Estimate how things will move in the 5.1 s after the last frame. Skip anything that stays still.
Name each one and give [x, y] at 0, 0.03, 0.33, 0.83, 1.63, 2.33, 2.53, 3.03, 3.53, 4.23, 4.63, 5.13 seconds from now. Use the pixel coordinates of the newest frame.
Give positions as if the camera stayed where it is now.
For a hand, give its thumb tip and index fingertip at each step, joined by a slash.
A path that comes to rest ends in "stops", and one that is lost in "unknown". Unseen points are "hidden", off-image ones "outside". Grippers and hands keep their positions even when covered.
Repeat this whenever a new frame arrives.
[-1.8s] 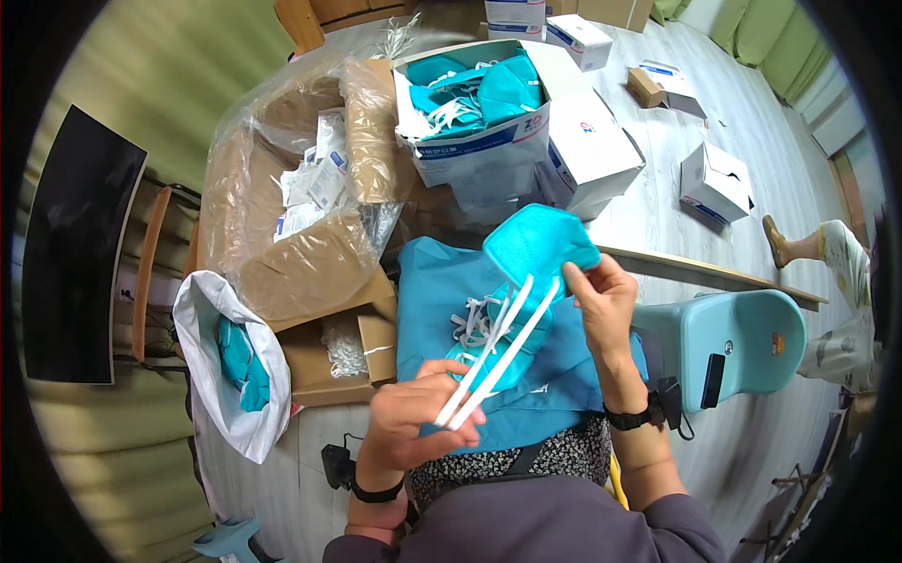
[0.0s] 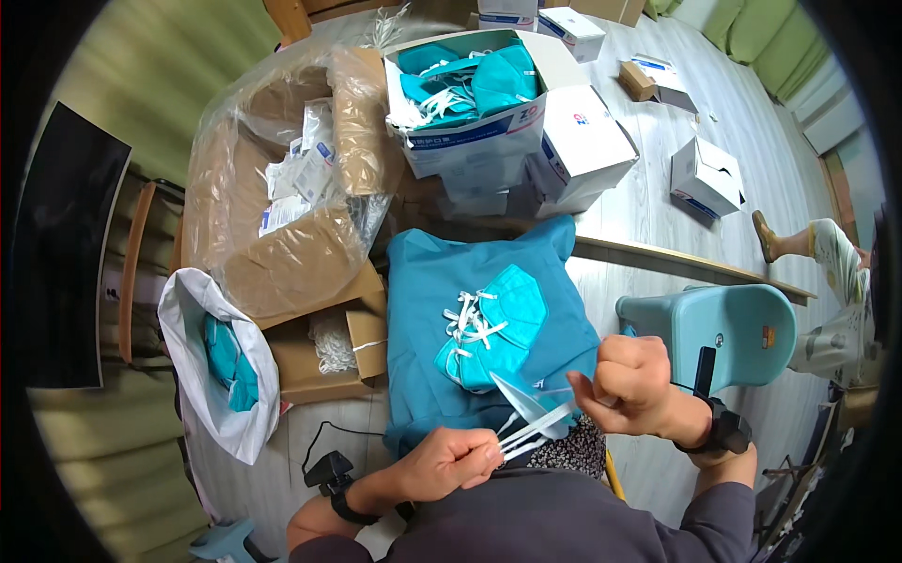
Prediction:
teal folded face mask: [530, 407] [530, 408] [523, 405] [519, 408] [454, 398] [478, 376] [469, 387] [503, 392] [509, 394] [465, 375] [472, 376] [474, 401]
white elastic mask straps: [536, 429] [536, 429] [544, 422] [526, 401] [475, 408] [495, 357] [484, 355] [505, 354] [511, 346] [470, 403] [484, 393] [481, 397]
left hand: [496, 446]/[484, 473] [494, 448]/[481, 475] [470, 464]/[456, 489] [475, 406]/[483, 433] [405, 357]/[423, 366] [373, 321]/[363, 319] [392, 349]/[397, 343] [509, 365]/[490, 367] [494, 363]/[487, 379] [469, 373]/[458, 387] [467, 375]/[463, 374] [466, 392]/[461, 393]
right hand: [574, 378]/[618, 391] [579, 377]/[622, 390] [609, 349]/[645, 369] [562, 375]/[601, 380] [503, 392]/[547, 395] [533, 331]/[539, 356] [523, 322]/[529, 354] [516, 343]/[514, 368] [503, 369]/[516, 360] [483, 424]/[490, 407] [486, 409]/[495, 399] [501, 396]/[515, 389]

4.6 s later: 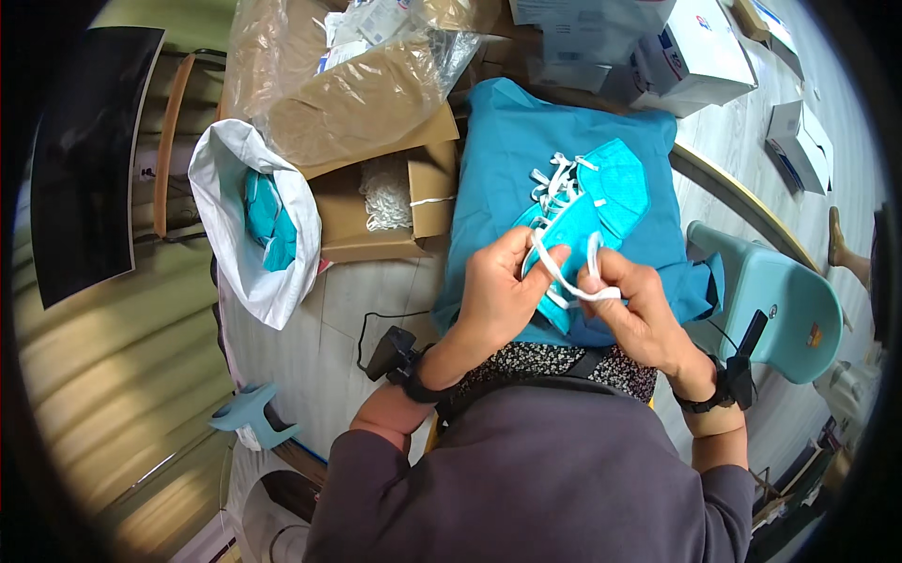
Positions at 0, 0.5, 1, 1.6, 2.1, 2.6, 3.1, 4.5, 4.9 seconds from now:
teal folded face mask: [565, 256] [555, 288] [567, 321] [554, 278] [519, 303] [530, 309] [504, 243] [258, 210] [258, 210]
white elastic mask straps: [575, 281] [579, 285] [633, 261] [591, 231] [549, 270] [567, 278] [656, 241] [626, 249] [528, 252]
left hand: [557, 254]/[551, 252] [551, 275]/[544, 274] [535, 328]/[550, 321] [526, 299]/[564, 291] [508, 298]/[507, 291] [535, 296]/[528, 295] [474, 225]/[491, 230] [280, 209]/[294, 203] [552, 281]/[556, 238]
right hand: [578, 303]/[590, 293] [592, 290]/[610, 285] [658, 235]/[654, 256] [575, 249]/[571, 227] [527, 293]/[528, 290] [539, 310]/[554, 308] [663, 291]/[648, 257] [650, 234]/[638, 237] [570, 275]/[540, 254]

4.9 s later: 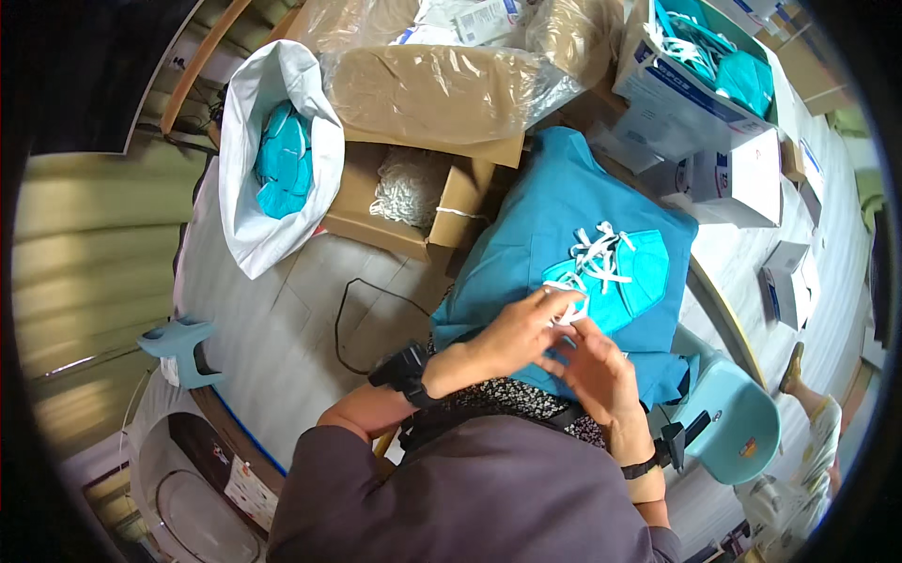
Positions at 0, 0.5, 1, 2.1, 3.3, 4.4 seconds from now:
white elastic mask straps: [567, 301] [388, 177] [437, 185] hidden hidden hidden
teal folded face mask: [638, 267] [638, 267] [646, 274] [647, 224] [634, 279] [646, 256]
white elastic mask straps: hidden hidden [619, 241] [644, 287] [644, 303] [628, 266]
left hand: [561, 331]/[581, 295] [401, 197]/[366, 157] [603, 300]/[635, 256] [634, 239]/[664, 263] [624, 318]/[636, 297] [631, 244]/[647, 211]
right hand: [591, 333]/[564, 304] [652, 320]/[643, 312] [651, 287]/[663, 278] [621, 308]/[630, 285] [650, 313]/[642, 306] [645, 304]/[626, 299]

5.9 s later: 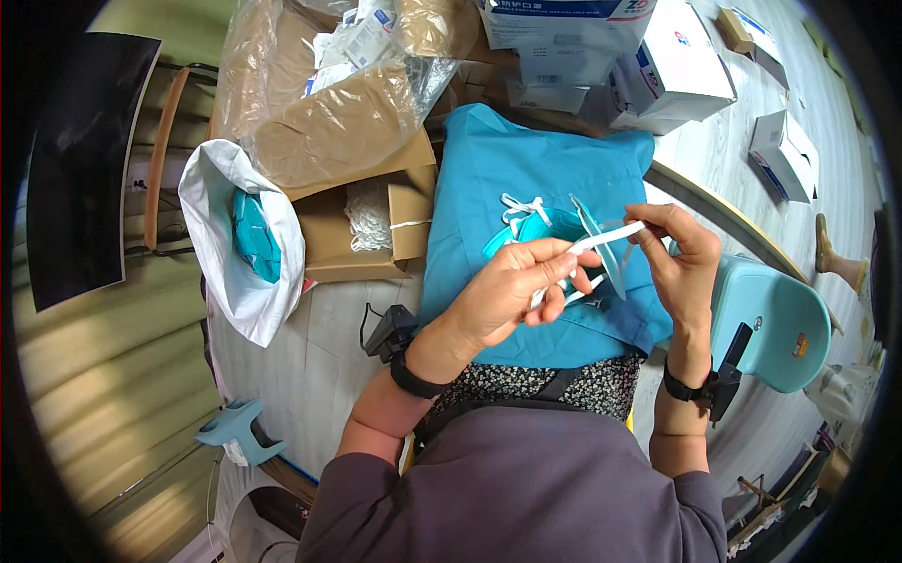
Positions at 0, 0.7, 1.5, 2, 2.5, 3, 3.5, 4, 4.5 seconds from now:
teal folded face mask: [599, 248] [600, 259] [569, 234] [576, 242] [577, 253] [582, 256] [586, 325] [564, 335] [545, 329]
white elastic mask straps: [588, 251] [586, 249] [570, 270] [581, 263] [575, 353] [573, 326] [573, 352] [572, 379] [553, 309]
left hand: [570, 255]/[593, 264] [561, 243]/[578, 261] [562, 243]/[579, 250] [574, 279]/[575, 287] [586, 370]/[582, 349] [593, 341]/[568, 335] [578, 393]/[548, 400] [503, 393]/[481, 403] [518, 268]/[537, 299]
right hand: [639, 227]/[633, 209] [648, 220]/[646, 193] [607, 250]/[604, 234] [618, 268]/[601, 208] [576, 338]/[603, 334] [594, 328]/[601, 326] [586, 388]/[633, 405] [646, 382]/[686, 406] [577, 303]/[592, 342]

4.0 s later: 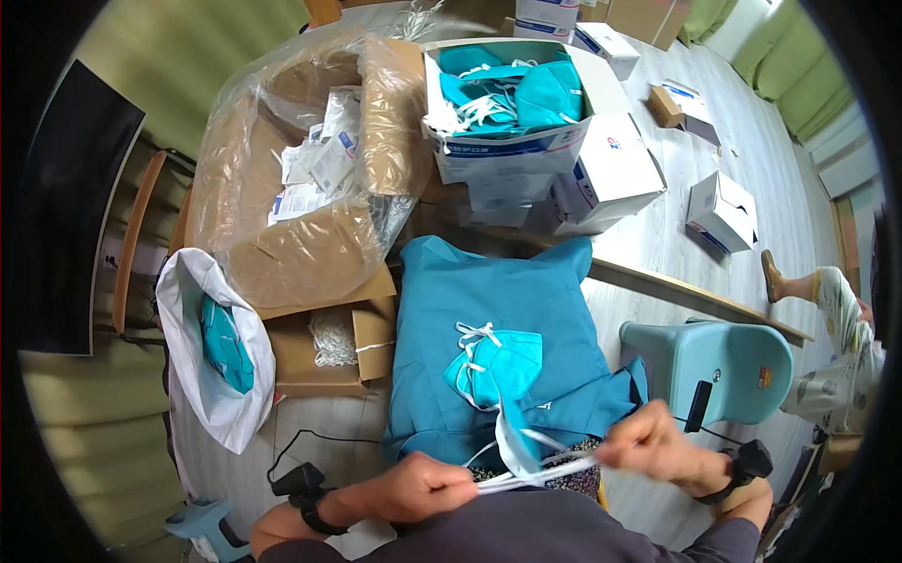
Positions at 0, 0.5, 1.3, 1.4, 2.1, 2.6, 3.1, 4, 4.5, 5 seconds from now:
teal folded face mask: [517, 441] [501, 437] [446, 424] [448, 421] [489, 406] [501, 377] [497, 383] [486, 353] [416, 364] [508, 409]
white elastic mask straps: [528, 473] [506, 420] [479, 405] [479, 403] [500, 380] [537, 353] [505, 397] [500, 389] [525, 421] [562, 376]
left hand: [472, 491]/[455, 501] [473, 390]/[493, 412] [380, 346]/[395, 345] [376, 338]/[392, 335] [494, 379]/[483, 358] [500, 379]/[492, 339] [499, 360]/[493, 358] [470, 333]/[464, 354] [394, 343]/[405, 349] [485, 421]/[506, 413]
right hand: [592, 464]/[634, 473] [526, 413]/[543, 441] [527, 401]/[543, 425] [528, 399]/[545, 422] [525, 394]/[518, 421] [575, 330]/[564, 328] [508, 371]/[516, 368] [483, 390]/[491, 378] [520, 428]/[516, 435] [564, 350]/[554, 346]

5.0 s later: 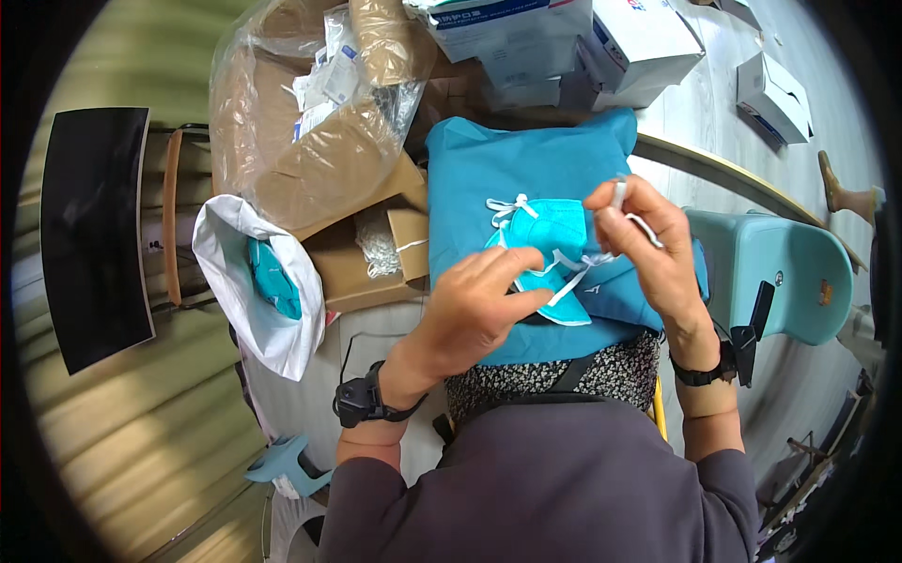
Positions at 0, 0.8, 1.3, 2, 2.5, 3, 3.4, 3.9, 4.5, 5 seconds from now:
teal folded face mask: [550, 291] [522, 300] [529, 312] [485, 252] [480, 300] [258, 266] stops
white elastic mask straps: [606, 246] [542, 279] [545, 302] [498, 307] [620, 261] [589, 277] [519, 288] [339, 252] [354, 258] [354, 258]
teal folded face mask: [552, 229] [552, 229] [552, 229] [552, 229] [552, 229] [552, 229] [552, 229] [552, 229] [553, 238] [602, 223]
left hand: [522, 306]/[545, 295] [517, 295]/[492, 256] [509, 292]/[506, 299] [472, 258]/[469, 272] [431, 293]/[435, 300] [284, 282]/[292, 272] [558, 320]/[541, 250] [344, 269]/[316, 254] [544, 283]/[529, 229] [569, 254]/[551, 226]
right hand: [605, 213]/[594, 209] [524, 282]/[525, 275] [556, 294]/[562, 300] [487, 324]/[510, 304] [646, 229]/[662, 251] [604, 245]/[619, 274] [525, 271]/[526, 290] [607, 225]/[616, 206] [584, 229]/[587, 221] [642, 189]/[640, 176]

